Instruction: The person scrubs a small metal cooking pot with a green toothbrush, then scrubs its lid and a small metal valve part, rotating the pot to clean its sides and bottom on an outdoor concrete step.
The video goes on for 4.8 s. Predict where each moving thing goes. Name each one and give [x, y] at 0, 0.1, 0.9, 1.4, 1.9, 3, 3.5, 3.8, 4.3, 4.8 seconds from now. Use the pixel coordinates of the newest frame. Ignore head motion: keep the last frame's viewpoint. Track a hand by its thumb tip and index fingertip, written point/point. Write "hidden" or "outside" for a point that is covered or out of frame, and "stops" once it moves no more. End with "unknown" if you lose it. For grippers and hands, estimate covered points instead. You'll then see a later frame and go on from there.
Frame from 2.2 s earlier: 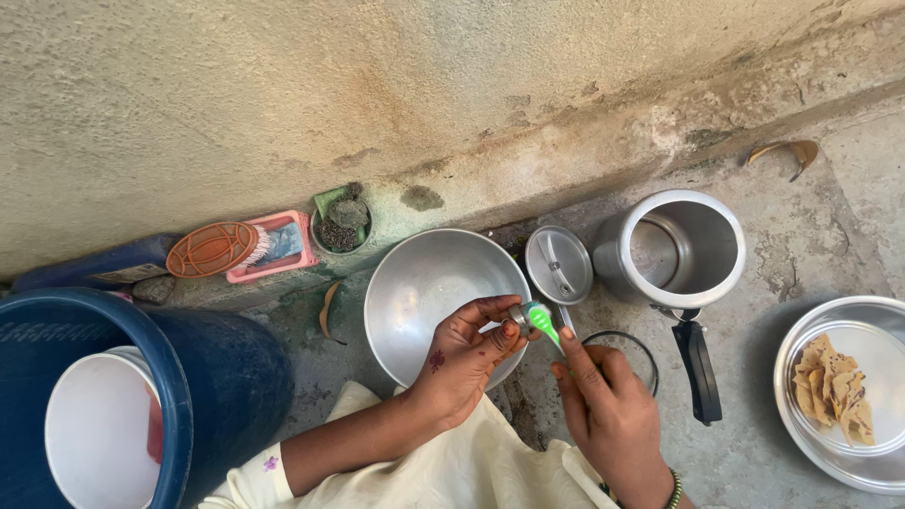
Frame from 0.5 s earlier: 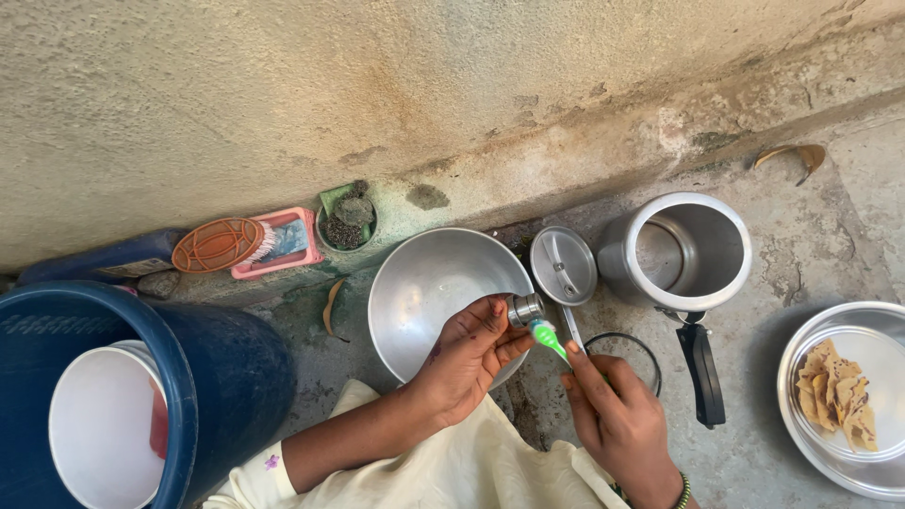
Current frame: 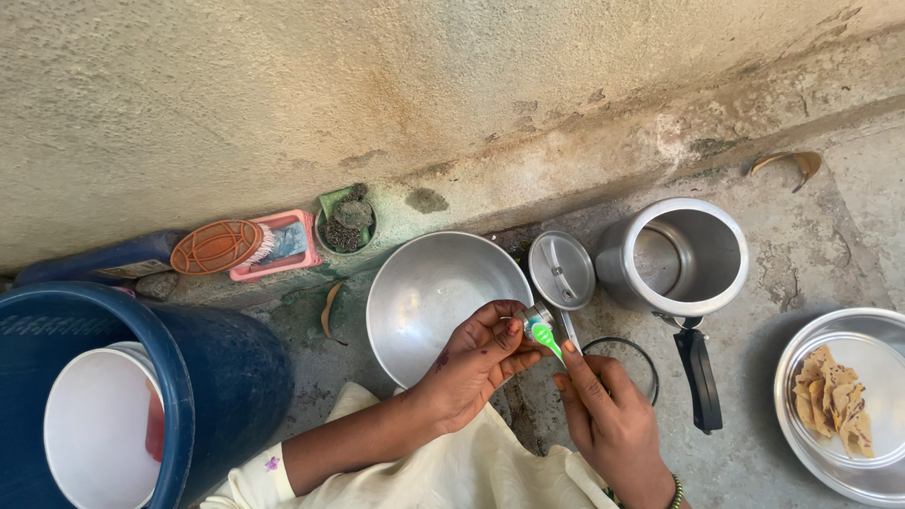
left hand: [515, 324]/[526, 313] [513, 322]/[523, 313] [500, 310]/[515, 320] [518, 326]/[531, 308] [501, 312]/[511, 322] [508, 317]/[527, 329] [517, 330]/[539, 326] [515, 325]/[538, 327] [508, 323]/[528, 329] [512, 327]/[534, 325]
right hand: [559, 383]/[565, 342] [557, 384]/[563, 341] [559, 384]/[563, 344] [563, 377]/[571, 335] [560, 381]/[565, 338] [559, 381]/[563, 341] [564, 380]/[572, 344] [561, 382]/[568, 343] [571, 379]/[585, 345] [561, 384]/[570, 343]

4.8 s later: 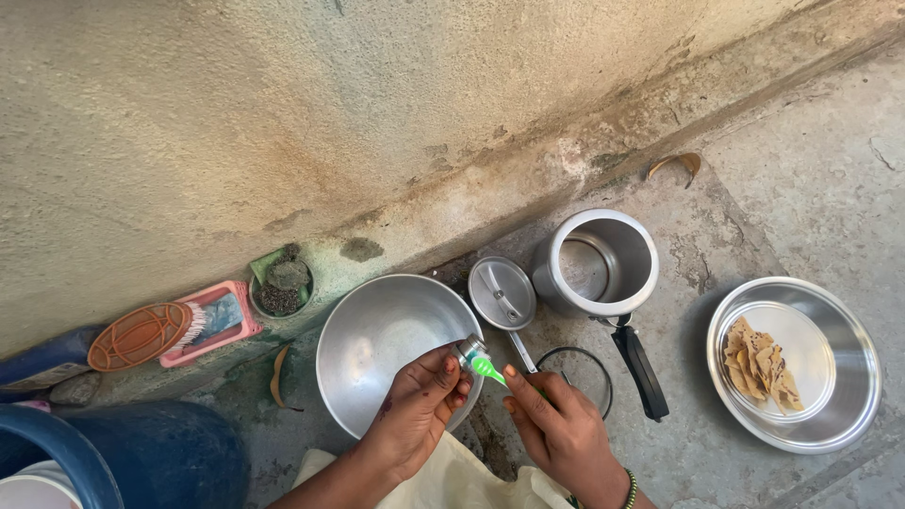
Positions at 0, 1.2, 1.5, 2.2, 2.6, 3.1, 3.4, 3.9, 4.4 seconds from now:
green toothbrush: [502, 382] [502, 397] [500, 393] [510, 393] [507, 389] [501, 395] [499, 390] [516, 371] [470, 381]
small metal pressure cooker valve: [470, 349] [479, 357] [473, 353] [479, 361] [472, 356] [478, 359] [471, 354] [462, 354] [435, 365]
left hand: [453, 360]/[475, 354] [459, 373]/[478, 354] [451, 365]/[473, 350] [462, 372]/[480, 357] [451, 366]/[475, 352] [457, 370]/[477, 357] [450, 363]/[473, 355] [442, 368]/[463, 351] [419, 385]/[443, 358]
right hand: [507, 407]/[505, 366] [510, 419]/[508, 379] [508, 414]/[505, 376] [515, 414]/[514, 377] [518, 408]/[512, 372] [509, 415]/[507, 379] [510, 411]/[505, 375] [524, 392]/[522, 363] [482, 398]/[471, 370]

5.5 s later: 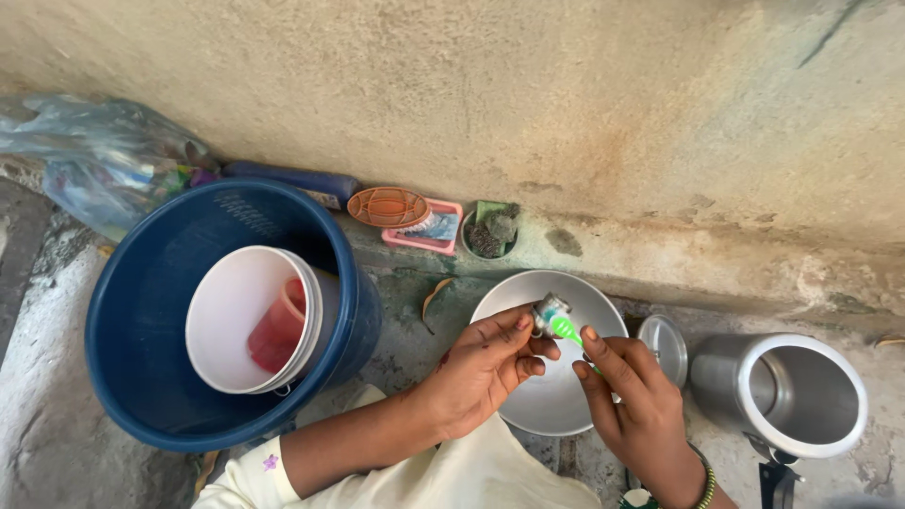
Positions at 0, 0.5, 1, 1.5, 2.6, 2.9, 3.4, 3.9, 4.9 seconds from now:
green toothbrush: [580, 342] [550, 352] [566, 370] [610, 363] [579, 362] [579, 361] [579, 358] [582, 353] [598, 349]
small metal pressure cooker valve: [549, 312] [525, 318] [529, 322] [539, 337] [535, 337] [534, 337] [536, 337] [540, 338] [554, 333]
left hand: [519, 320]/[549, 324] [501, 322]/[523, 326] [507, 323]/[538, 319] [523, 345]/[549, 314] [533, 354]/[544, 321] [531, 354]/[541, 320] [534, 355]/[542, 323] [534, 355]/[545, 325] [544, 348]/[555, 318]
right hand: [581, 367]/[583, 327] [556, 377]/[552, 341] [572, 388]/[570, 357] [604, 383]/[612, 345] [582, 397]/[586, 356] [583, 395]/[585, 356] [580, 394]/[583, 351] [583, 390]/[587, 346] [590, 372]/[599, 330]

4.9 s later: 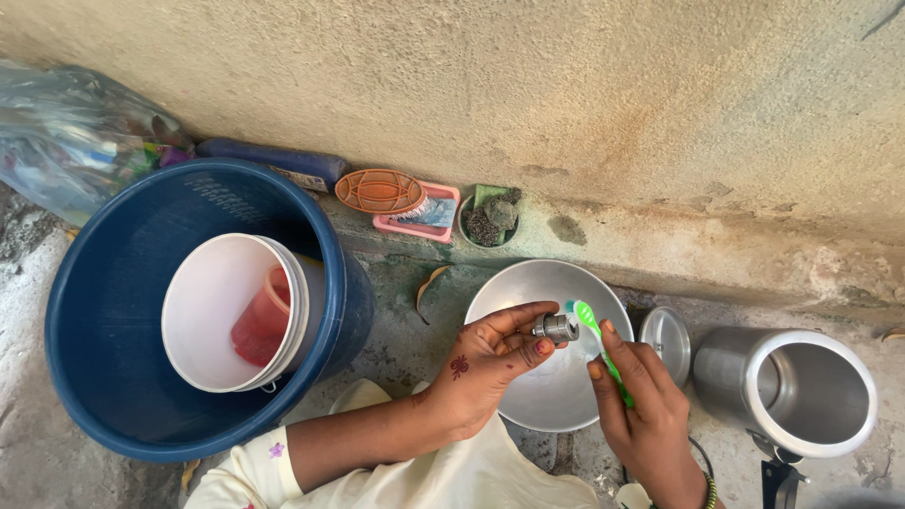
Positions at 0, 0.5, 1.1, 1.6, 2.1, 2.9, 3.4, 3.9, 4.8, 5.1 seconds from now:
green toothbrush: [602, 344] [603, 347] [596, 328] [585, 334] [568, 346] [550, 327] [550, 330] [548, 337] [560, 347] [564, 349]
small metal pressure cooker valve: [557, 328] [556, 326] [552, 295] [552, 299] [533, 326] [520, 303] [512, 297] [504, 297] [533, 316] [526, 308]
left hand: [548, 345]/[557, 310] [548, 344]/[555, 309] [552, 316]/[551, 278] [559, 317]/[547, 287] [539, 335]/[530, 312] [506, 302]/[507, 298] [497, 296]/[500, 292] [500, 297]/[496, 285] [525, 324]/[539, 299] [514, 317]/[523, 295]
right hand: [593, 367]/[604, 324] [594, 373]/[605, 331] [586, 362]/[603, 309] [577, 359]/[592, 338] [567, 372]/[573, 339] [550, 361]/[555, 323] [547, 361]/[555, 325] [543, 369]/[557, 330] [554, 376]/[566, 339] [556, 379]/[569, 342]

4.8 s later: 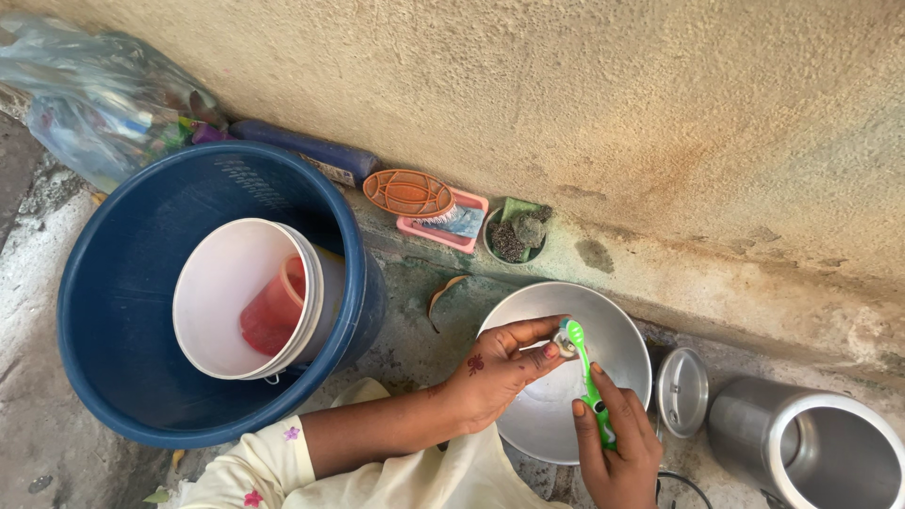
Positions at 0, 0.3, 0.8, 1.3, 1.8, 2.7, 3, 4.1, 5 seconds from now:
green toothbrush: [588, 378] [590, 379] [582, 385] [580, 386] [588, 392] [733, 417] [870, 446] [863, 500] [777, 428]
small metal pressure cooker valve: [564, 342] [558, 332] [553, 328] [566, 342] [567, 352] [692, 357] [901, 345] [766, 392] [743, 365]
left hand: [556, 349]/[571, 325] [545, 341]/[555, 319] [541, 328]/[551, 318] [548, 340]/[563, 337] [556, 350]/[571, 351] [690, 358]/[686, 336] [896, 344]/[891, 321] [738, 376]/[758, 387] [726, 373]/[725, 354]
right hand: [578, 406]/[595, 370] [579, 409]/[597, 373] [572, 416]/[589, 381] [575, 419]/[588, 382] [583, 422]/[597, 384] [707, 442]/[750, 412] [815, 476]/[882, 455] outside/[886, 481] [761, 460]/[781, 428]

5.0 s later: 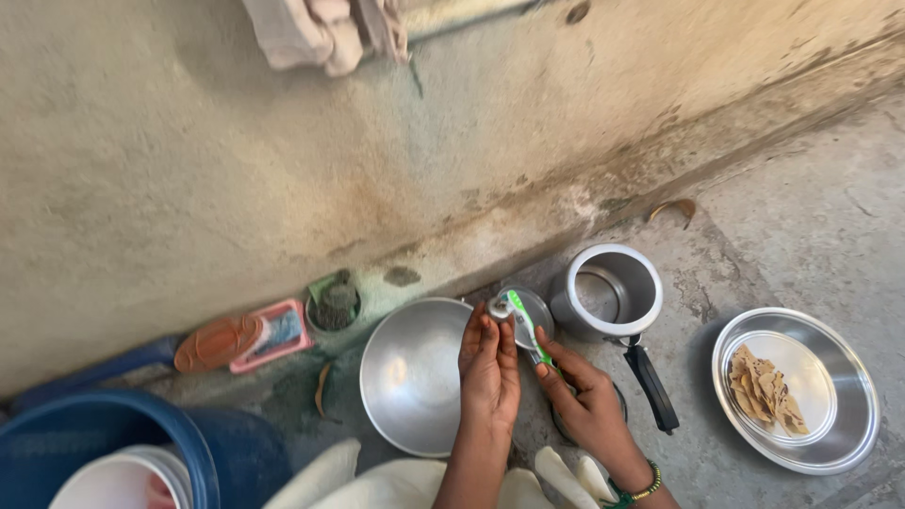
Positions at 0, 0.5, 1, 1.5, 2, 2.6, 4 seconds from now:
green toothbrush: [534, 339] [551, 344] [556, 348] [550, 349] [547, 346] [546, 351] [550, 379]
small metal pressure cooker valve: [499, 307] [513, 311] [520, 319] [516, 317] [517, 318] [528, 329] [511, 358]
left hand: [491, 323]/[486, 307] [503, 321]/[499, 310] [508, 325]/[505, 313] [501, 322]/[509, 314] [504, 323]/[510, 314] [522, 331]/[520, 315] [489, 326]/[502, 346]
right hand: [540, 372]/[538, 336] [557, 380]/[555, 348] [558, 377]/[557, 343] [556, 378]/[555, 346] [556, 381]/[553, 345] [554, 380]/[549, 343] [556, 405]/[553, 374]

